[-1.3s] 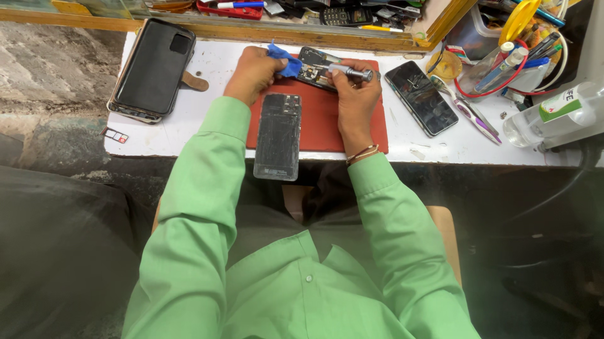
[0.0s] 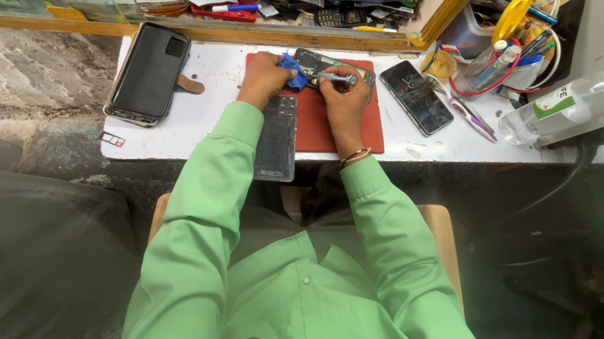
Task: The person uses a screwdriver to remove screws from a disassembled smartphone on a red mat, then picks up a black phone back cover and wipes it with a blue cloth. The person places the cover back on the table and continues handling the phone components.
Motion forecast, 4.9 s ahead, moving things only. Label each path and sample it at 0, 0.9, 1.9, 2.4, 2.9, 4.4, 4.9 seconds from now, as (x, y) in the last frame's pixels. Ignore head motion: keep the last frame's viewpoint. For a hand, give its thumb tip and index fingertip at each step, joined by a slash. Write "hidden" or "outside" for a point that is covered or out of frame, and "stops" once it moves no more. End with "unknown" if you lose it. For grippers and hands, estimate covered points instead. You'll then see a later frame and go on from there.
black phone back cover: (276, 138) (276, 138) (276, 138) (276, 138) (276, 138) (242, 119) (225, 102)
blue cloth: (293, 72) (293, 70) (286, 68) (295, 71) (294, 71) (444, 96) (447, 100)
silver screwdriver: (335, 78) (335, 79) (326, 77) (340, 79) (335, 79) (454, 100) (454, 111)
left hand: (300, 69)/(294, 66) (298, 69)/(294, 67) (292, 67)/(288, 66) (302, 66)/(301, 64) (301, 68)/(297, 66) (226, 160)/(237, 134) (219, 144)/(219, 113)
right hand: (322, 77)/(327, 71) (322, 78)/(327, 73) (314, 77)/(318, 70) (326, 78)/(332, 72) (323, 78)/(327, 73) (446, 101)/(457, 89) (341, 106)/(354, 63)

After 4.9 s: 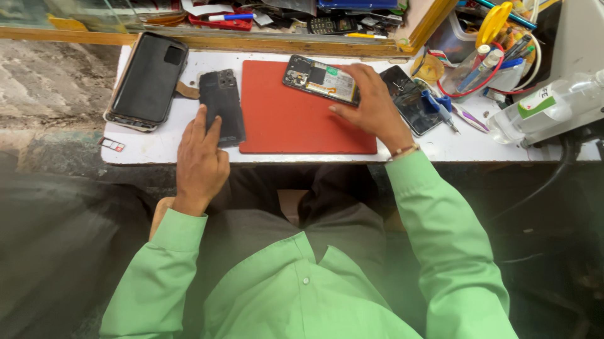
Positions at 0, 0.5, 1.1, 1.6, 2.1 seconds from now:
disassembled smartphone: (323, 80) (317, 101) (307, 113) (307, 116) (305, 118)
left hand: (216, 149)/(216, 119) (243, 137)/(234, 108) (272, 88)/(280, 87) (285, 88)/(279, 90) (274, 115)/(270, 93)
right hand: (335, 110)/(346, 69) (329, 130)/(350, 73) (321, 142)/(341, 80) (318, 144)/(338, 74) (380, 134)/(380, 121)

